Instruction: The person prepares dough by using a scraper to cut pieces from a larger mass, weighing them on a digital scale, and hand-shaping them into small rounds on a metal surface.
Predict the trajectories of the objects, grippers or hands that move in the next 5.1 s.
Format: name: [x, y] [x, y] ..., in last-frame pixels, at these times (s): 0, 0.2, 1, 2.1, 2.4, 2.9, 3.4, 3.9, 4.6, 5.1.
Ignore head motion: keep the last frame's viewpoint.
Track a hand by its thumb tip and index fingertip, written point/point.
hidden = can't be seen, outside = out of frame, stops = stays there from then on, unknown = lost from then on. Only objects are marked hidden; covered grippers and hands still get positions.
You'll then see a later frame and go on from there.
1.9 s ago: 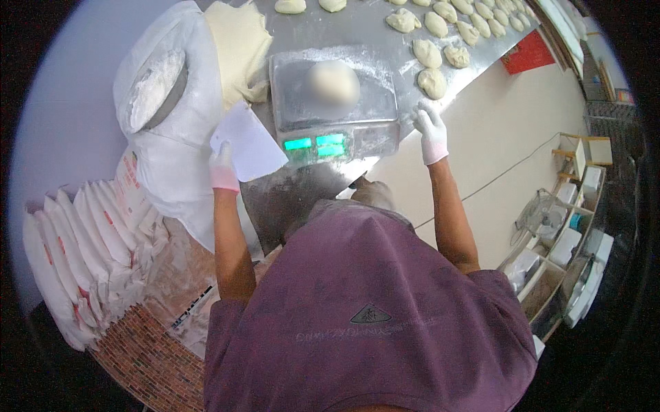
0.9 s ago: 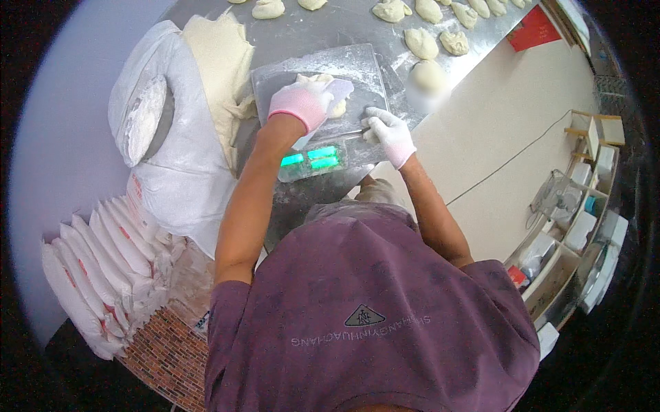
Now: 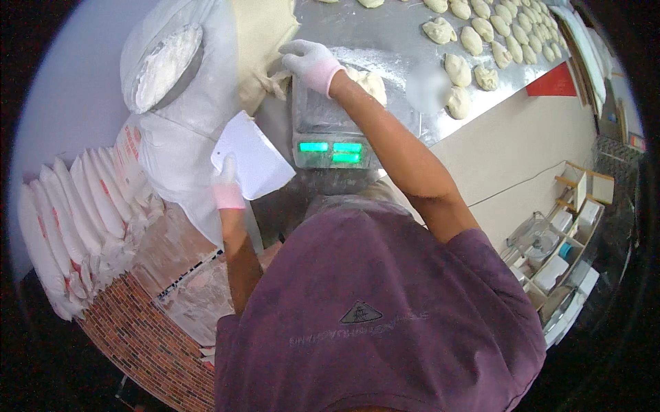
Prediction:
white plastic dough scraper: [253, 157] [266, 158] [322, 64] [267, 138] [260, 175] [279, 175] [271, 183] [168, 122] [209, 116] [290, 73]
metal bowl of flour: [167, 69] [167, 69] [167, 69] [167, 69] [167, 69] [177, 59] [191, 7] [189, 12] [178, 26] [178, 26]
white woven sack cover: [186, 134] [186, 134] [186, 134] [186, 134] [186, 134] [199, 132] [198, 112] [173, 101] [176, 109] [176, 109]
small dough piece: [367, 87] [367, 87] [434, 49] [405, 8] stops
left hand: [213, 149]/[216, 148] [230, 149]/[231, 147] [289, 71]/[277, 55] [239, 143]/[239, 144] [235, 180]/[234, 179] [251, 186]/[251, 178] [250, 192]/[249, 190] [157, 135]/[153, 138] [194, 121]/[195, 116] [277, 68]/[271, 70]
right hand: [266, 66]/[265, 55] [295, 58]/[291, 48] [429, 43]/[425, 33] [283, 103]/[290, 96] [261, 97]/[257, 80] [196, 66]/[196, 75] [214, 16]/[216, 8] [217, 23]/[219, 23] [263, 106]/[272, 94] [254, 141]/[264, 127]

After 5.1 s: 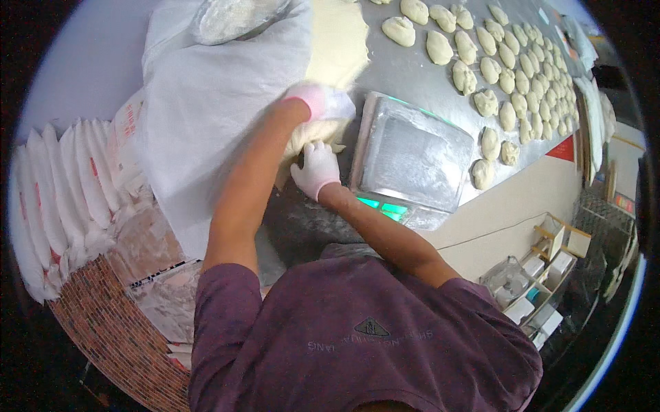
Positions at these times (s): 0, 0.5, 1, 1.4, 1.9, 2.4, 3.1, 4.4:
white plastic dough scraper: [332, 104] [244, 118] [299, 157] [270, 196] [259, 188] [276, 187] [333, 176] [263, 204]
small dough piece: [315, 134] [309, 173] [315, 172] [332, 183] [423, 151] [413, 148] stops
left hand: [322, 96]/[311, 94] [221, 131]/[223, 123] [287, 142]/[280, 139] [228, 202]/[222, 189] [211, 197]/[209, 183] [235, 189]/[230, 177] [311, 177]/[304, 162] [226, 196]/[225, 195]
right hand: [282, 168]/[294, 155] [299, 219]/[296, 198] [301, 195]/[313, 162] [322, 171]/[314, 150] [421, 123]/[426, 103] [428, 186]/[428, 174] [409, 181]/[408, 166] [312, 150]/[298, 122]

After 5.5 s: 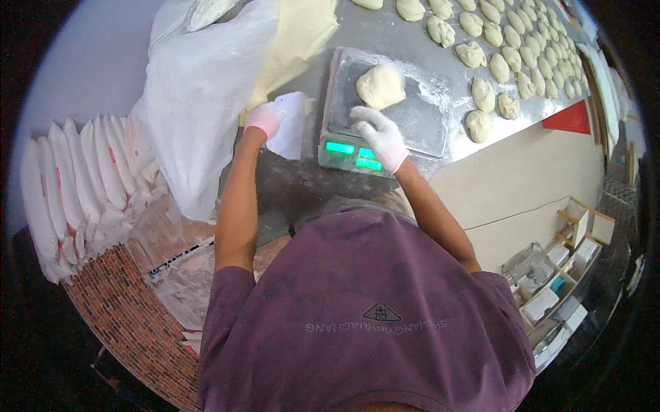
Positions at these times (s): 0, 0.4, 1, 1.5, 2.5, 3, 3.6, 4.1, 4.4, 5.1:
white plastic dough scraper: [287, 126] [279, 164] [291, 135] [299, 196] [272, 160] [294, 137] [411, 115] [245, 116] [234, 134] [262, 97]
small dough piece: [381, 87] [381, 87] [381, 87] [381, 87] [381, 87] [381, 87] [448, 102] [432, 20] [414, 38] [414, 38]
left hand: [271, 109]/[264, 110] [252, 155]/[256, 148] [277, 119]/[272, 118] [279, 190]/[279, 184] [238, 152]/[239, 146] [261, 125]/[260, 118] [391, 95]/[396, 88] [207, 120]/[204, 114] [210, 132]/[204, 129] [251, 90]/[244, 97]
right hand: [349, 127]/[343, 115] [316, 148]/[312, 135] [319, 187]/[315, 179] [306, 192]/[308, 190] [435, 122]/[443, 109] [418, 110]/[426, 94] [432, 94]/[432, 83] [424, 28]/[431, 14] [345, 77]/[346, 58] [278, 127]/[285, 110]

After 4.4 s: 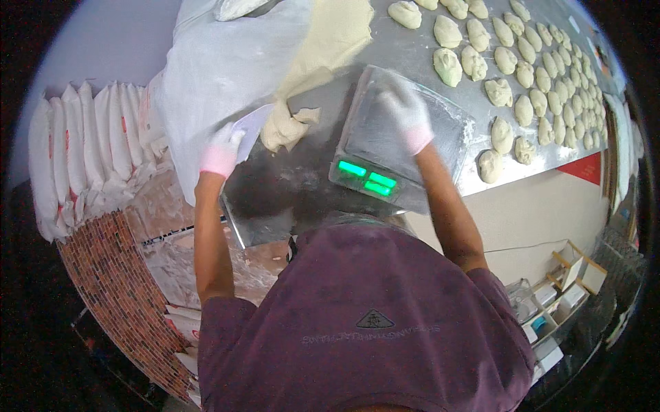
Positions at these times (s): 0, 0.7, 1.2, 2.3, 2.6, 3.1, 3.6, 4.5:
white plastic dough scraper: [249, 132] [283, 99] [289, 158] [287, 140] [326, 141] [383, 126] [345, 124] [295, 156]
small dough piece: [285, 126] [292, 127] [320, 156] [408, 127] stops
left hand: [225, 127]/[220, 122] [273, 90]/[265, 95] [265, 149]/[265, 145] [250, 130]/[248, 115] [300, 124]/[294, 111] [371, 102]/[366, 92] [309, 117]/[309, 102] [262, 153]/[267, 140]
right hand: [371, 96]/[375, 75] [294, 131]/[304, 115] [308, 156]/[312, 131] [455, 171]/[461, 158] [450, 161]/[457, 147] [419, 142]/[433, 126] [448, 165]/[443, 146] [374, 184]/[369, 169]

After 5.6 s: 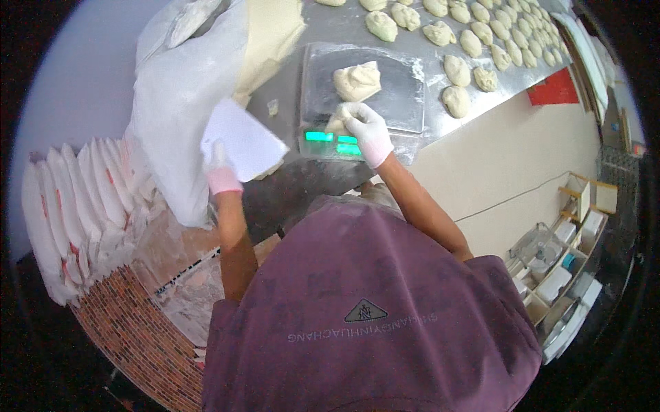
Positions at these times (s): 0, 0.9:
white plastic dough scraper: [243, 142] [252, 160]
left hand: [209, 145]/[209, 140] [218, 154]/[219, 152]

